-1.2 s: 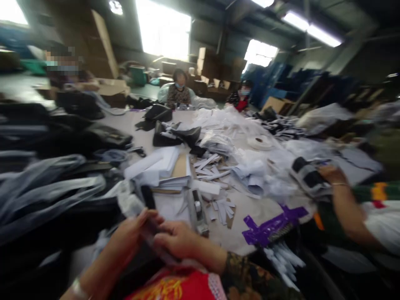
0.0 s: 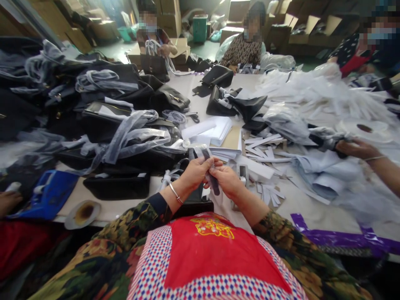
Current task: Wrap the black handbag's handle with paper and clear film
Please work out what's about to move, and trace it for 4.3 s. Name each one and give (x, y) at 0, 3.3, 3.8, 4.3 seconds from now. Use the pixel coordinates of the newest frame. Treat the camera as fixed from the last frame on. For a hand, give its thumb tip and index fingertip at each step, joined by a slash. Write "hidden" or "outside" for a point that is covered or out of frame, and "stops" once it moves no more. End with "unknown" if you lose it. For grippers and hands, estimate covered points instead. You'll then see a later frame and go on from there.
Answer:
black strap in clear film: (211, 171) (230, 189) (219, 205) (206, 182)
left hand: (216, 160)/(217, 162) (194, 175)/(192, 169) (191, 173)/(192, 172) (189, 173)/(192, 172)

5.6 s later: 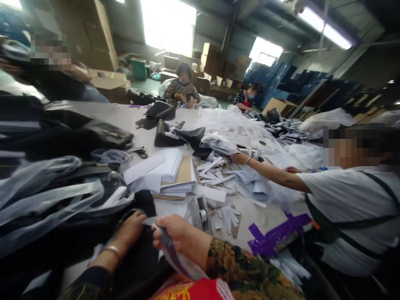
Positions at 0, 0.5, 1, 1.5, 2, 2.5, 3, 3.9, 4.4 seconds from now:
black handbag: (141, 250) (137, 225) (134, 239) (137, 262) (138, 268) (138, 263) (142, 274) stops
black strap in clear film: (168, 246) (157, 243) (157, 248) (166, 242) (170, 235) (178, 231) (176, 211) (168, 218) (149, 220)
left hand: (141, 225)/(146, 223) (140, 227)/(143, 229) (140, 228)/(144, 230) (141, 226)/(144, 228) (146, 226)/(149, 216) (137, 215)/(143, 211) (138, 217)/(138, 211) (162, 203)/(170, 216) (152, 209)/(155, 210)
right hand: (155, 221)/(152, 229) (145, 229)/(145, 238) (146, 229)/(142, 235) (150, 217)/(150, 226) (154, 217)/(153, 225) (176, 246)/(179, 252) (167, 221)/(169, 224) (169, 240)/(171, 242) (161, 248)/(158, 257)

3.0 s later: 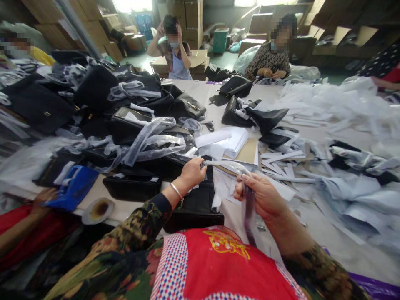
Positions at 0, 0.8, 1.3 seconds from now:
black strap in clear film: (241, 175) (236, 175) (220, 170)
left hand: (207, 168)/(206, 164) (235, 162)/(236, 176) (225, 163)/(225, 166)
right hand: (240, 174)/(238, 180) (237, 189)/(234, 194) (227, 193)/(220, 199)

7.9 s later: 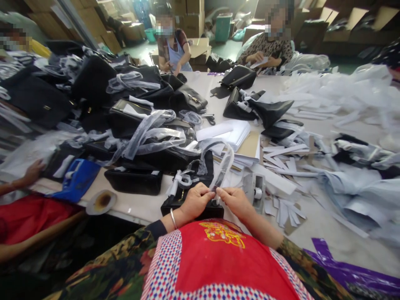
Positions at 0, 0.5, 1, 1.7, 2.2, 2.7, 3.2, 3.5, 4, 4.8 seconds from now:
black strap in clear film: (222, 169) (216, 167) (215, 166) (209, 170) (211, 175) (213, 176) (213, 176) (213, 175) (205, 172) (207, 175)
left hand: (214, 191)/(212, 199) (217, 193)/(214, 200) (214, 191)/(214, 196) (211, 187)/(206, 193) (214, 202)/(215, 204) (213, 193)/(208, 197) (209, 195)/(212, 198) (210, 205)/(214, 200) (212, 184)/(206, 189) (211, 198)/(211, 203)
right hand: (217, 189)/(223, 201) (215, 194)/(219, 203) (215, 188)/(219, 196) (210, 197)/(211, 203) (211, 191)/(217, 197) (212, 192)/(216, 201) (213, 194)/(217, 201) (212, 193)/(218, 200) (213, 194)/(211, 199) (210, 187)/(216, 193)

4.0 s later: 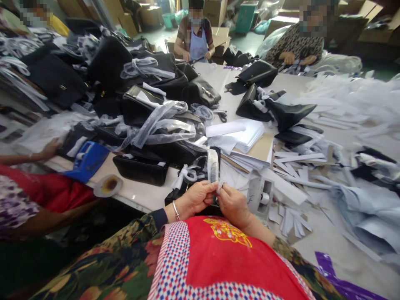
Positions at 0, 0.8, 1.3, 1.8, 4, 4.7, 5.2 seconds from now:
black strap in clear film: (214, 171) (216, 174) (215, 177) (215, 177) (203, 168) (200, 172) (200, 172)
left hand: (221, 184)/(213, 188) (218, 198)/(217, 202) (216, 187)/(210, 189) (216, 191)/(214, 199) (209, 172)/(206, 178) (204, 173)/(202, 178) (202, 178)/(200, 182)
right hand: (220, 194)/(217, 198) (218, 186)/(222, 193) (215, 197)/(214, 200) (219, 181)/(221, 190) (201, 179)/(204, 186) (208, 174)/(200, 166) (207, 168)/(203, 167)

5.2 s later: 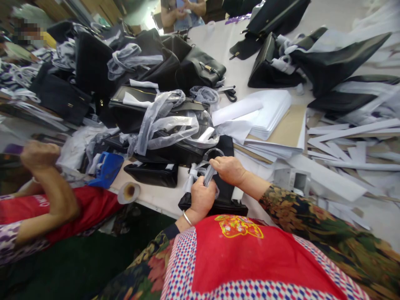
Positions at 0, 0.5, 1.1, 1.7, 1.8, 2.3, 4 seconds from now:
left hand: (211, 181)/(210, 186) (206, 179)/(206, 182) (208, 179)/(209, 181) (212, 183)/(211, 191) (213, 183)/(211, 192) (214, 180)/(213, 187) (224, 175)/(222, 178)
right hand: (216, 167)/(212, 165) (215, 184)/(212, 178) (212, 184)/(211, 190) (212, 191)/(213, 184) (212, 189)/(213, 183) (215, 182)/(216, 184) (212, 179)/(210, 176)

